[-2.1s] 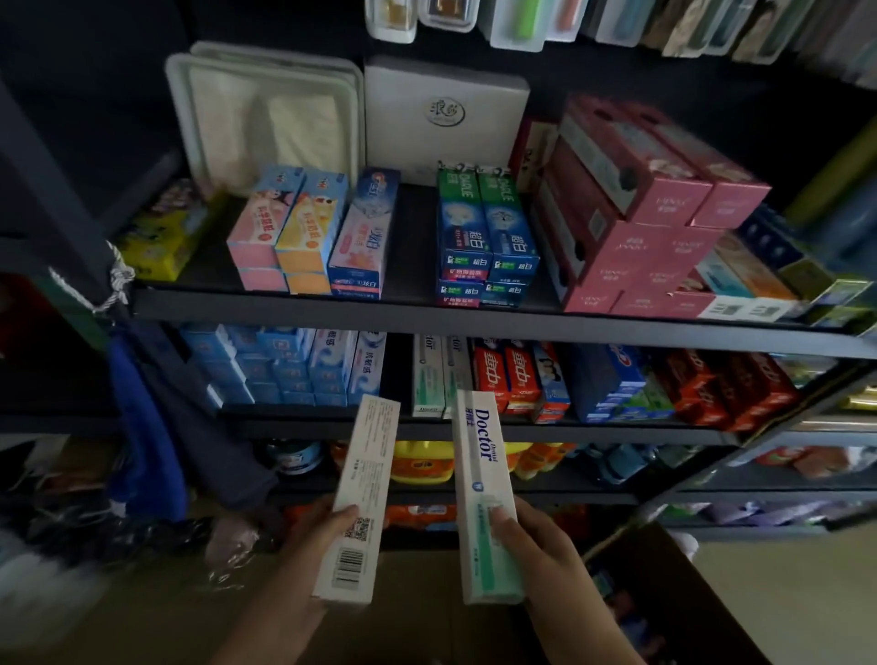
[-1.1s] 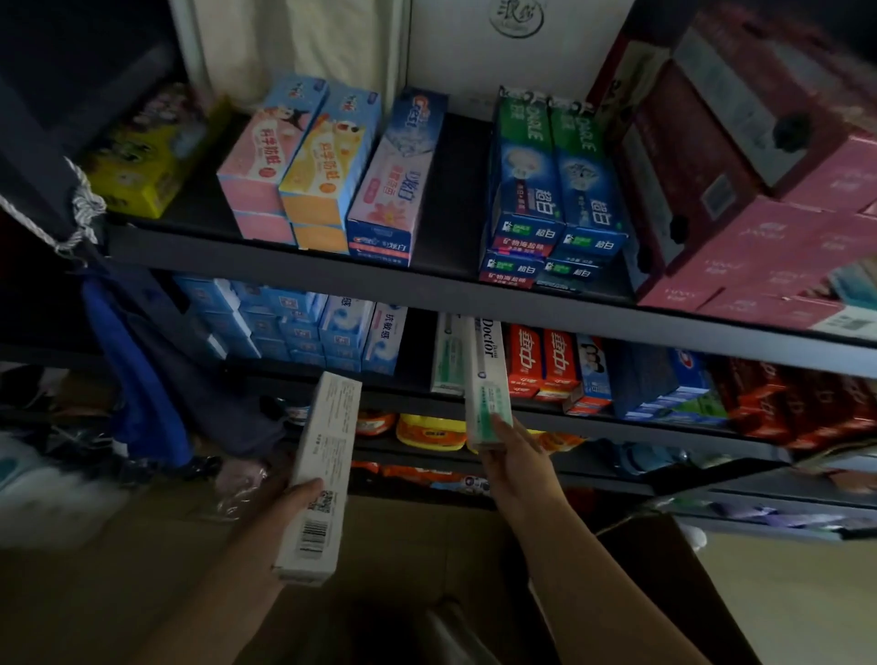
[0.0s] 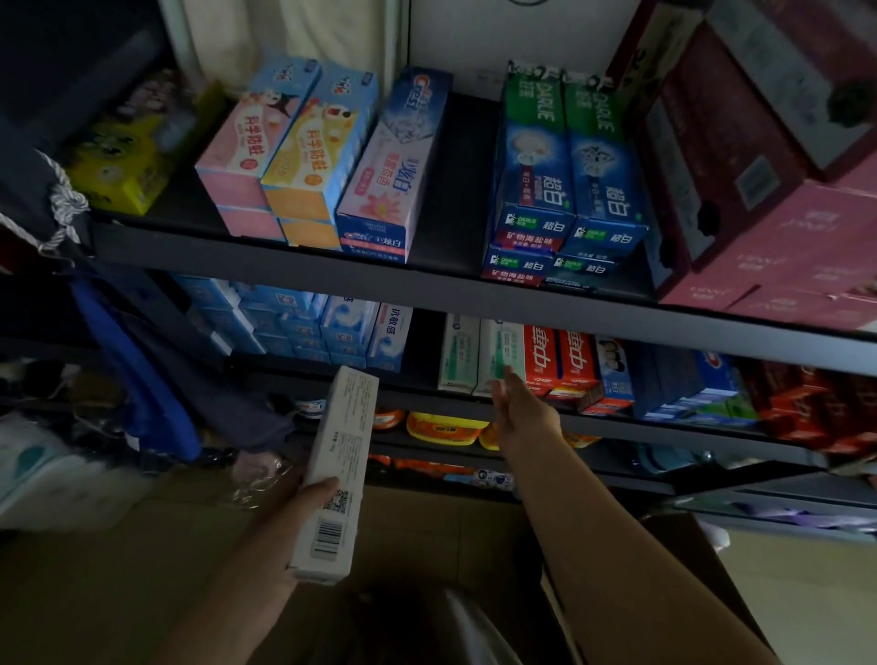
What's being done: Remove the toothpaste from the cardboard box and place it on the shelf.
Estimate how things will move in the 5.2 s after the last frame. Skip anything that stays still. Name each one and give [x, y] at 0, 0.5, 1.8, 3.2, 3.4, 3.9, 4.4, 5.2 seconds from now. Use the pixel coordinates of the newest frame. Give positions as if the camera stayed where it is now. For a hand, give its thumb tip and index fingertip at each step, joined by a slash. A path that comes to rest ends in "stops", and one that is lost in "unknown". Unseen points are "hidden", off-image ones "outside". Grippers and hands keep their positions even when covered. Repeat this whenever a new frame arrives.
white and green Doctor toothpaste box: [336, 473] [435, 434] [467, 352] hidden hidden hidden hidden hidden
left hand: [332, 481]/[335, 457] [446, 506]/[425, 433] [340, 481]/[351, 472] outside outside [643, 630]/[649, 631] [600, 564]/[604, 566] [578, 583]/[571, 574]
right hand: [501, 370]/[498, 381] [424, 453]/[417, 448] [460, 379]/[457, 389] outside outside outside [627, 585]/[630, 581] [622, 608]/[623, 605]

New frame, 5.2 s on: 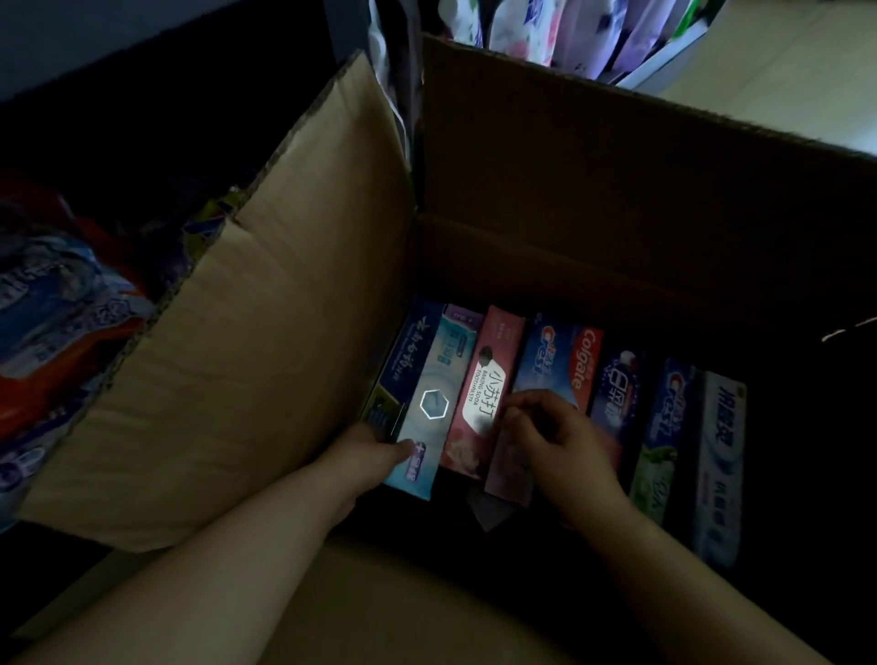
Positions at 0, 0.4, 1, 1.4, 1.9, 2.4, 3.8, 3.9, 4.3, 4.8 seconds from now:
teal toothpaste box: [433, 404] [461, 362] [573, 410] [538, 408] [569, 408] [565, 403] [576, 390] [585, 395] [592, 411] [584, 410]
purple toothpaste box: [462, 317] [462, 317] [462, 317] [462, 317] [462, 317] [442, 366] [512, 434] [521, 437] [536, 450] [536, 453]
left hand: [416, 445]/[404, 440] [447, 414]/[459, 417] [411, 444]/[407, 439] [426, 444]/[416, 416] [410, 436]/[407, 426] [448, 434]/[403, 388] [518, 495]/[514, 445] [528, 505]/[519, 450] [448, 419]/[444, 405] [439, 385]/[433, 429]
right hand: [508, 410]/[500, 405] [491, 406]/[482, 409] [572, 437]/[563, 437] [543, 435]/[536, 427] [544, 437]/[557, 427] [551, 437]/[562, 422] [568, 429]/[557, 416] [563, 433]/[554, 416] [576, 456]/[569, 414] [567, 463]/[563, 419]

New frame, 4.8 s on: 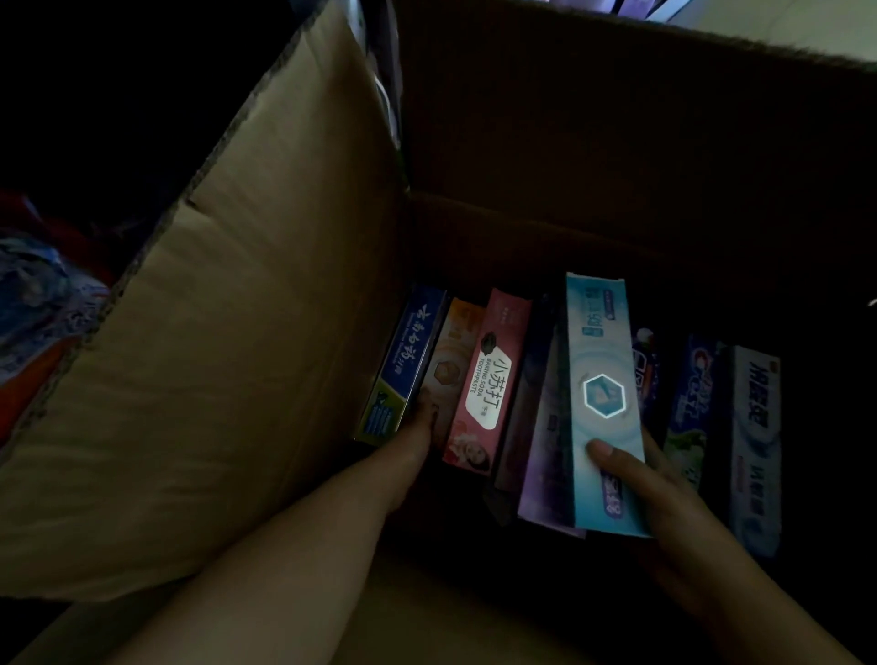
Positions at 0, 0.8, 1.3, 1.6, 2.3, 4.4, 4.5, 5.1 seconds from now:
orange toothpaste box: [449, 369] [445, 347] [450, 351] [444, 362] hidden hidden hidden hidden
left hand: [443, 377]/[440, 422] [459, 380]/[405, 348] [454, 379]/[435, 372] [453, 375]/[432, 373] unknown

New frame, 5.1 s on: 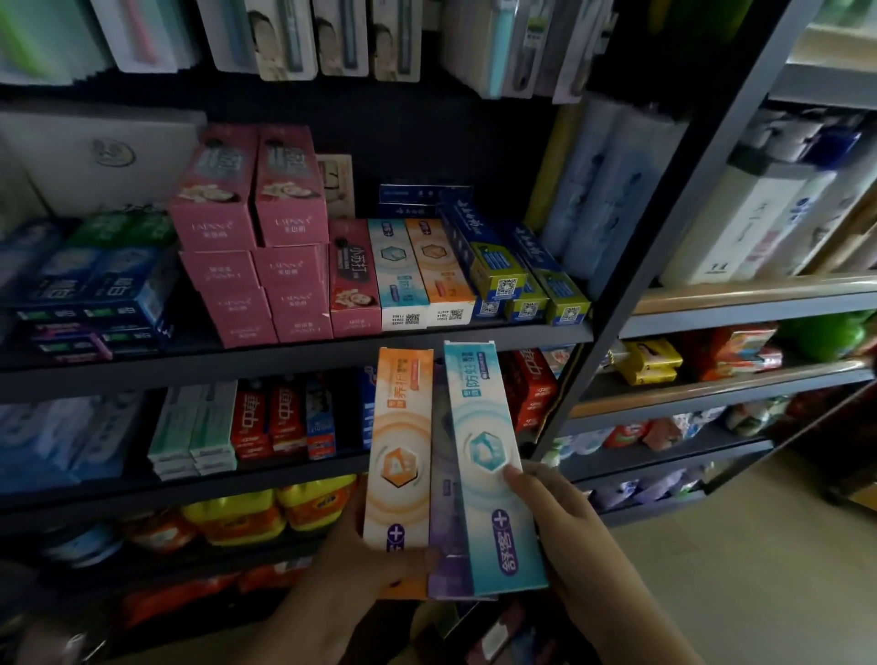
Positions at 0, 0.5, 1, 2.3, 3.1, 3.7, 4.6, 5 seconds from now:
teal toothpaste box: [486, 455] [466, 455] [448, 458] [464, 472] [516, 496] [435, 249] [400, 239] [401, 242]
purple toothpaste box: [445, 487] [427, 491] [407, 494] [383, 457] [387, 438] [366, 397] [359, 413] [357, 415]
orange toothpaste box: [399, 468] [378, 474] [359, 474] [316, 470] [320, 455] [294, 389] [286, 406] [284, 409]
left hand: [440, 626]/[427, 487] [431, 618]/[406, 493] [407, 620]/[387, 493] [359, 564]/[323, 481] [375, 584]/[353, 476] [345, 499]/[308, 402] [331, 507]/[289, 409] [331, 518]/[298, 410]
right hand: [499, 473]/[490, 474] [468, 528]/[472, 512] [475, 489]/[460, 489] [517, 436]/[523, 417] [619, 538]/[584, 490] [456, 269]/[461, 290] [416, 287]/[417, 288] [427, 278]/[438, 278]

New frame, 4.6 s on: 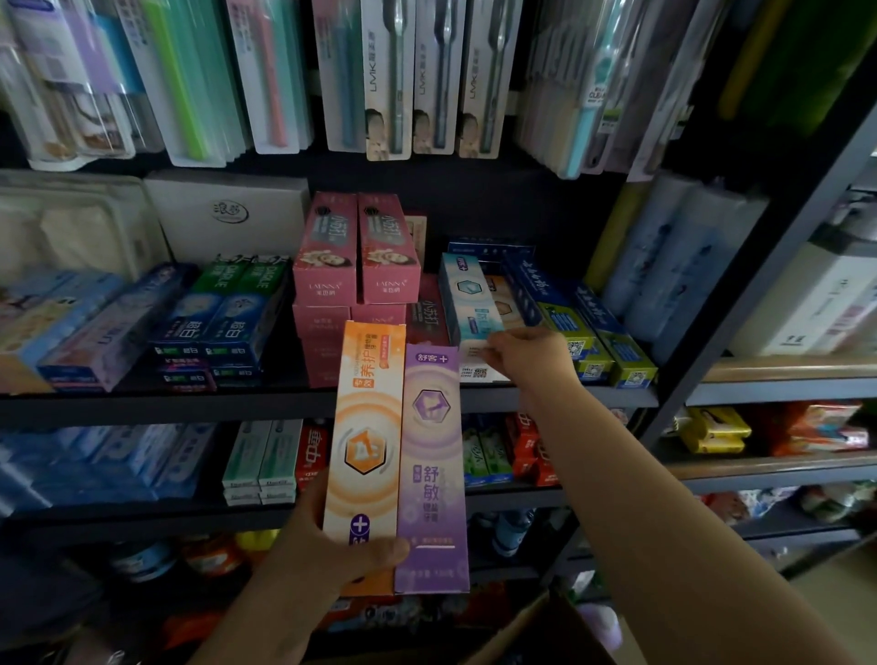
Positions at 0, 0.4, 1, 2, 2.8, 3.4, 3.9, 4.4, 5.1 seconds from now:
purple toothpaste box: [432, 463] [433, 466] [476, 491] [582, 471] [555, 506] [541, 530] [504, 604] [458, 626] [447, 515]
orange toothpaste box: [366, 451] [367, 454] [414, 476] [482, 493] hidden hidden [492, 509] [482, 527] [584, 327]
left hand: [407, 557]/[363, 453] [412, 569]/[373, 454] [453, 653]/[439, 492] [518, 661]/[494, 519] unknown
right hand: [486, 344]/[487, 345] [498, 336]/[506, 336] [489, 441]/[475, 457] [587, 455]/[573, 463] [560, 491]/[552, 493] [534, 501]/[528, 534] [539, 472]/[516, 511] [527, 412]/[528, 462] [648, 369]/[627, 376]

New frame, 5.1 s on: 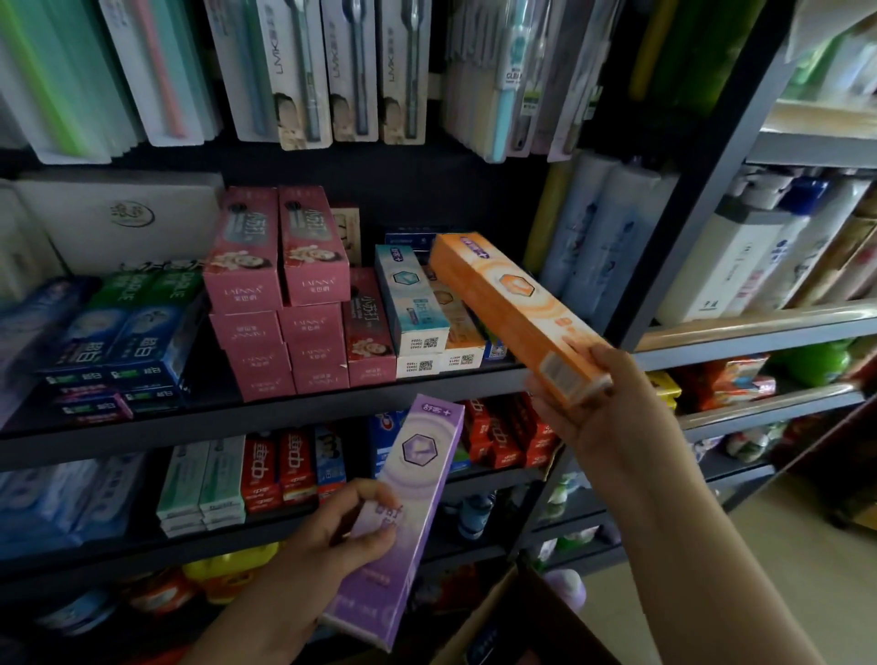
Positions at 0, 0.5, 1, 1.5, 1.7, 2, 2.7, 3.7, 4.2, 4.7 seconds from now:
purple toothpaste box: [400, 516] [382, 512] [368, 504] [364, 495] [361, 494] [364, 490] [420, 475] [460, 384] [426, 404] [424, 403]
orange toothpaste box: [518, 311] [454, 282] [450, 288] stops
left hand: [396, 537]/[399, 520] [370, 535]/[374, 513] [364, 524]/[364, 506] [360, 522]/[360, 501] [359, 521]/[358, 500] [359, 513]/[363, 495] [421, 506]/[395, 412] [440, 423]/[447, 384] [469, 423]/[455, 399] [416, 410]/[454, 383]
right hand: [582, 347]/[564, 355] [483, 299]/[491, 314] [477, 288]/[489, 314] [478, 324]/[487, 336] [476, 322]/[483, 337] [475, 326]/[489, 331] [471, 420]/[446, 448] [459, 482]/[456, 459] [427, 528]/[463, 464] [478, 488]/[461, 458]

